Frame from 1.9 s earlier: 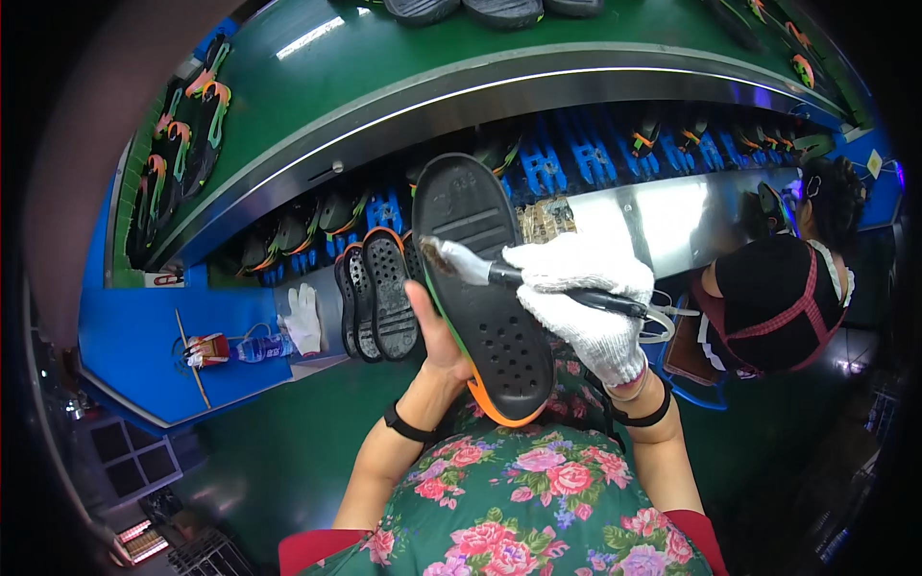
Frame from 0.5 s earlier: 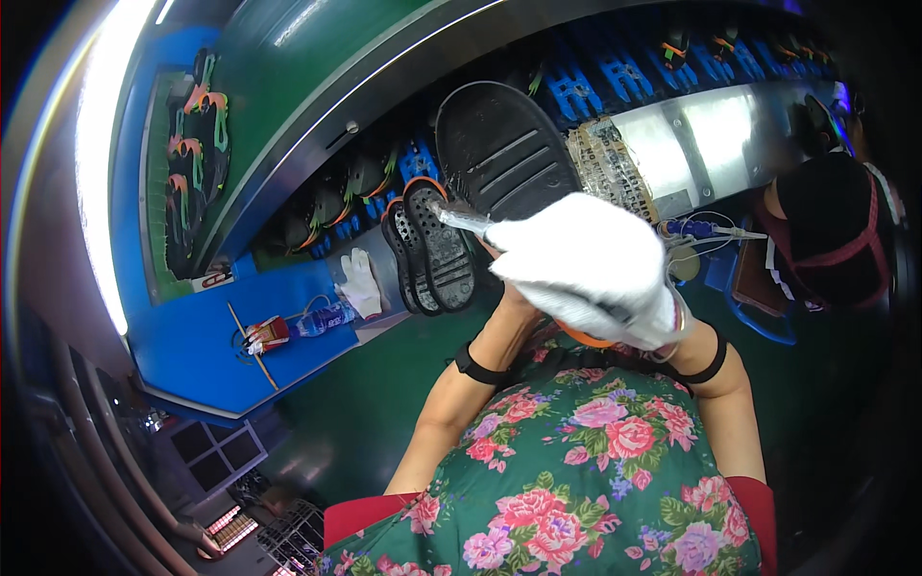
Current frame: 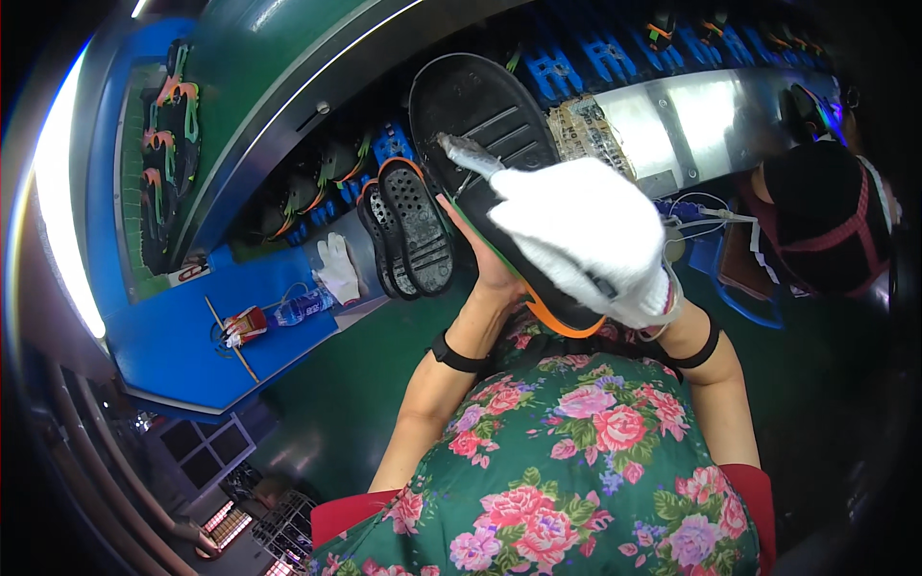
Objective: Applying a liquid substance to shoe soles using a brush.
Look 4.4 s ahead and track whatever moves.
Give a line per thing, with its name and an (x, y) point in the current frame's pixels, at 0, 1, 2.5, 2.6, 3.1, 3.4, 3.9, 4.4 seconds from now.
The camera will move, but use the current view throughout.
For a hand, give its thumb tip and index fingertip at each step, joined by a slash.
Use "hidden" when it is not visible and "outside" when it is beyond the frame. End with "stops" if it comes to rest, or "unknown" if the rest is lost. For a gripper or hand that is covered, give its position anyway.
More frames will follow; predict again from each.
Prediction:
black-handled glue brush: (511, 181) (528, 201) (544, 274) (549, 280) (556, 285) (559, 286) (553, 290) (590, 264)
black sole with orange trim: (498, 197) (484, 201) (461, 170) (456, 167) (444, 157) (438, 151) (452, 148) (459, 149)
left hand: (440, 201)/(523, 168) (409, 213)/(484, 157) (365, 203)/(506, 143) (361, 210)/(499, 139) (338, 218)/(483, 118) (334, 213)/(478, 113) (349, 194)/(488, 120) (355, 197)/(494, 120)
right hand: (526, 260)/(503, 236) (547, 257)/(526, 233) (559, 308)/(542, 294) (566, 305)/(556, 286) (570, 311)/(559, 295) (574, 309)/(564, 294) (562, 323)/(550, 317) (595, 279)/(595, 265)

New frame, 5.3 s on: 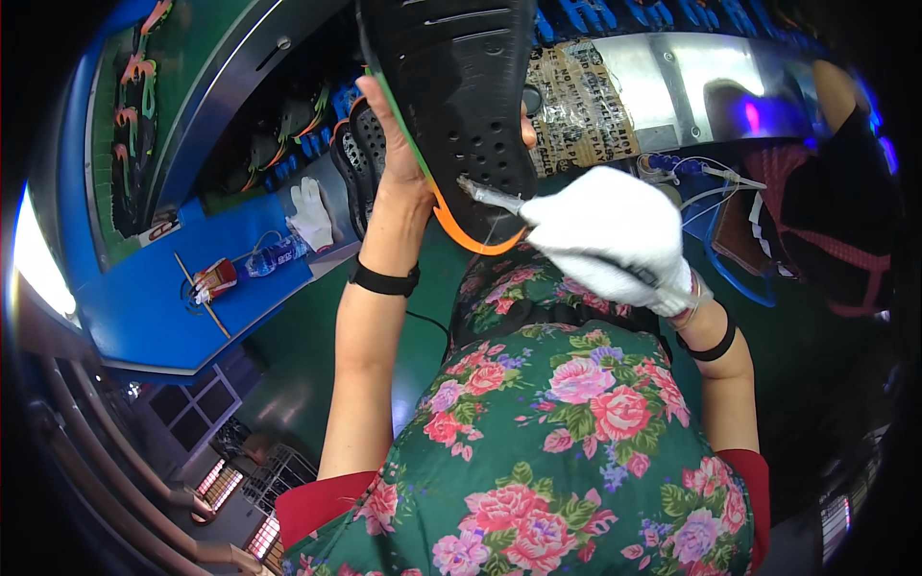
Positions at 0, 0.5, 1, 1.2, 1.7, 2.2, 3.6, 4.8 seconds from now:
black-handled glue brush: (540, 217) (526, 266) (575, 143) (595, 134) (592, 178) (544, 45) (505, 155) (522, 167)
black sole with orange trim: (461, 94) (522, 139) (485, 133) (514, 128) (489, 131) (532, 138) (430, 83) (435, 69)
left hand: (332, 95)/(497, 49) (434, 68)/(536, 88) (443, 112)/(504, 105) (489, 130)/(525, 119) (395, 171)/(486, 136) (471, 148)/(558, 128) (364, 104)/(493, 36) (379, 87)/(499, 20)
right hand: (556, 247)/(540, 233) (556, 285)/(532, 285) (579, 161)/(565, 140) (582, 157)/(573, 133) (579, 203)/(581, 167) (560, 138)/(516, 85) (520, 217)/(487, 191) (540, 224)/(512, 195)

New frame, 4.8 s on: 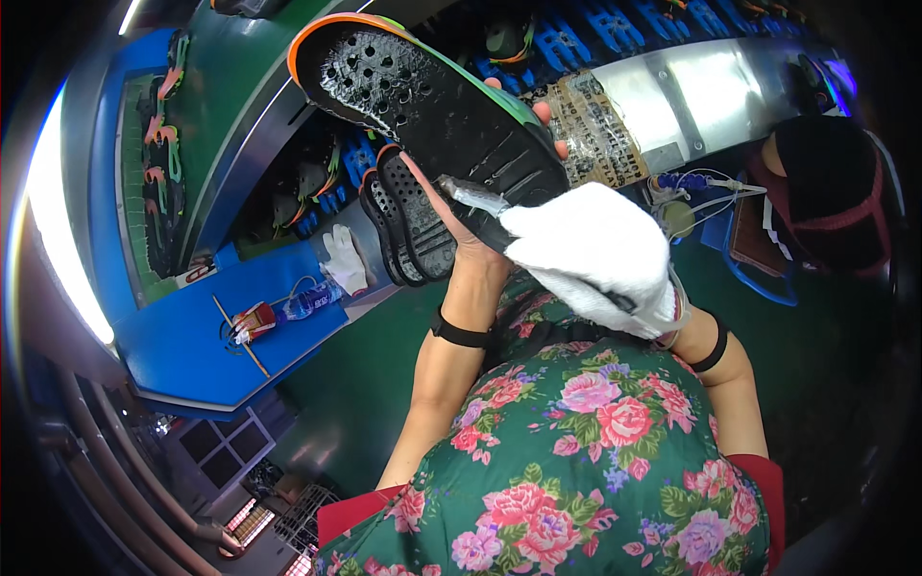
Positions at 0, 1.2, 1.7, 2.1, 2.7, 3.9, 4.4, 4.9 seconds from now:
black-handled glue brush: (519, 217) (550, 205) (553, 201) (542, 213) (549, 206) (588, 171) (575, 189) (566, 254)
black sole with orange trim: (439, 132) (465, 121) (490, 130) (490, 127) (495, 120) (509, 120) (502, 115) (495, 117)
left hand: (394, 152)/(488, 81) (425, 136)/(502, 80) (447, 145)/(524, 87) (430, 148)/(525, 100) (433, 142)/(527, 97) (481, 147)/(542, 104) (424, 143)/(534, 96) (407, 158)/(526, 82)
right hand: (539, 264)/(511, 243) (567, 245)/(550, 218) (573, 248)/(560, 224) (570, 268)/(545, 252) (581, 269)/(561, 247) (602, 193)/(598, 175) (596, 218)/(587, 199) (580, 280)/(572, 263)

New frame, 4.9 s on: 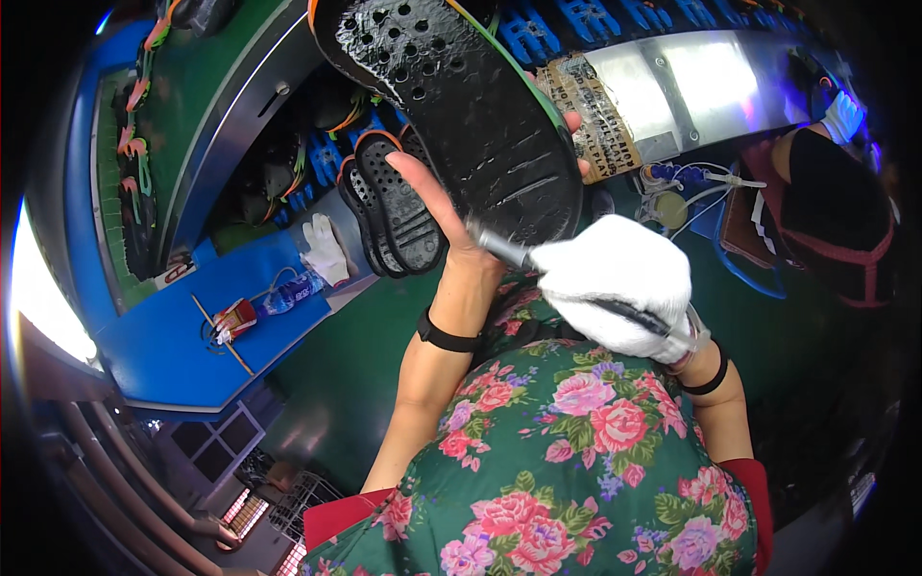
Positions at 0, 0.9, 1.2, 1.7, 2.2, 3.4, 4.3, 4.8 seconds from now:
black-handled glue brush: (547, 268) (545, 251) (538, 297) (545, 240) (534, 178) (589, 143) (536, 158) (486, 157)
black sole with orange trim: (473, 112) (515, 134) (533, 125) (494, 116) (331, 200) hidden hidden hidden
black sole with orange trim: hidden hidden hidden hidden hidden (188, 163) (526, 235) (490, 193)
left hand: (375, 161)/(508, 73) (358, 150)/(532, 102) (364, 130)/(520, 97) (370, 145)/(504, 109) (277, 297)/(384, 170) (177, 250)/(168, 240) (451, 187)/(563, 188) (383, 197)/(473, 132)
right hand: (562, 294)/(554, 279) (570, 284)/(551, 272) (572, 330)/(550, 328) (560, 265)/(549, 245) (561, 200)/(554, 172) (600, 140)/(589, 127) (559, 180)/(544, 133) (508, 182)/(488, 160)

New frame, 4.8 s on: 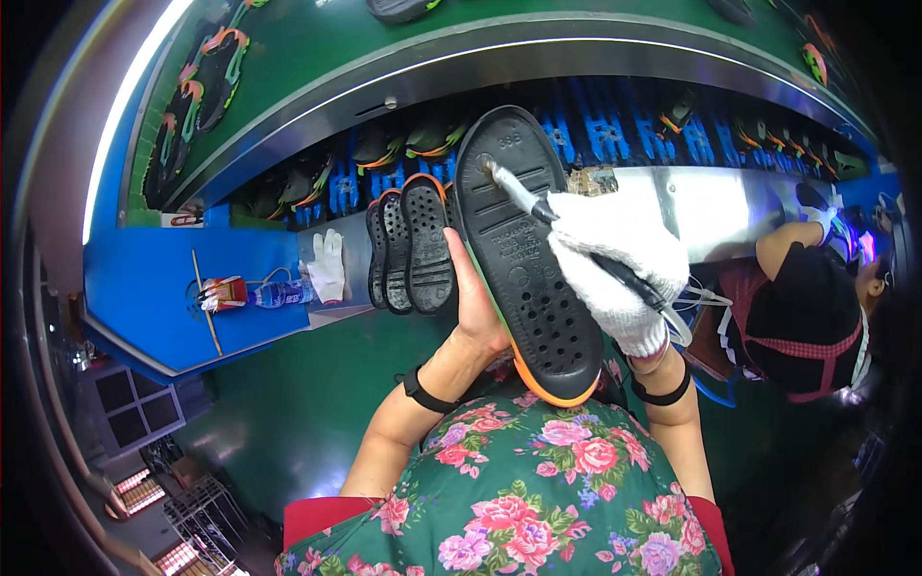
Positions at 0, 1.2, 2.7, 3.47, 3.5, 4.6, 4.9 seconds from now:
black-handled glue brush: (559, 226) (533, 273) (542, 303) (550, 318) (550, 317) (564, 334) (562, 330)
black sole with orange trim: (526, 256) (505, 249) (480, 212) (480, 189) (480, 187) (512, 184) (514, 185)
left hand: (441, 233)/(529, 209) (426, 246)/(518, 222) (387, 215)/(525, 195) (375, 201)/(521, 163) (376, 200)/(523, 162) (392, 183)/(550, 163) (409, 174)/(548, 166)
right hand: (564, 246)/(563, 228) (543, 305)/(539, 278) (542, 337)/(538, 323) (555, 337)/(555, 326) (555, 336)/(556, 327) (568, 354)/(570, 347) (568, 356)/(571, 345)

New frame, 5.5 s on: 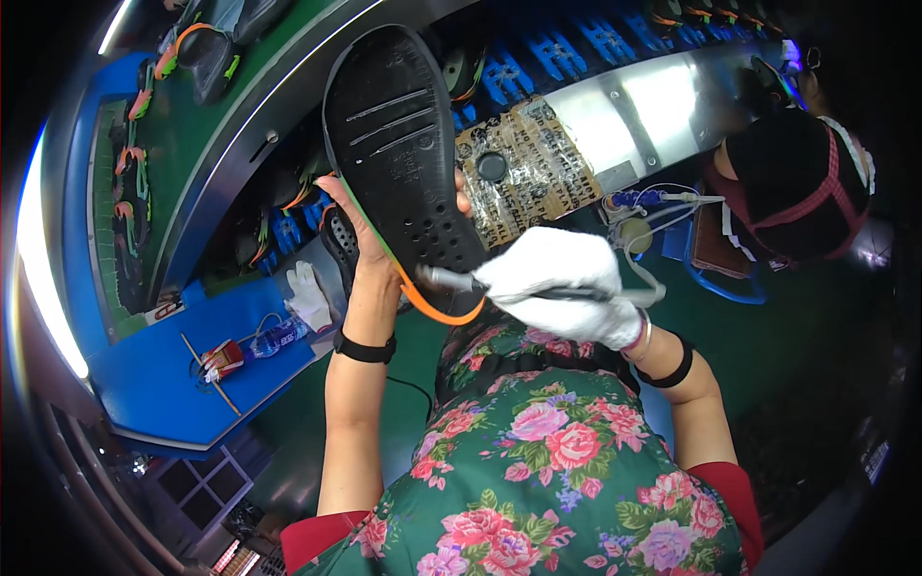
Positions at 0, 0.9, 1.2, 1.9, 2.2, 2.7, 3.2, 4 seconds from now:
black-handled glue brush: (497, 287) (490, 318) (511, 197) (504, 204) (475, 125) (460, 169) (493, 152) (486, 219)
black sole with orange trim: (406, 176) (455, 198) (466, 208) (444, 194) (477, 200) (460, 185) (435, 156) (418, 140)
left hand: (302, 187)/(440, 141) (374, 145)/(482, 159) (441, 196)/(483, 184) (364, 236)/(455, 180) (420, 223)/(498, 185) (397, 210)/(481, 170) (389, 172)/(476, 126) (369, 156)/(480, 103)
right hand: (505, 300)/(498, 290) (505, 328)/(494, 323) (519, 213)/(504, 197) (511, 225)/(497, 202) (510, 200)/(459, 158) (484, 228)/(444, 200) (514, 214)/(488, 180) (494, 266)/(473, 255)

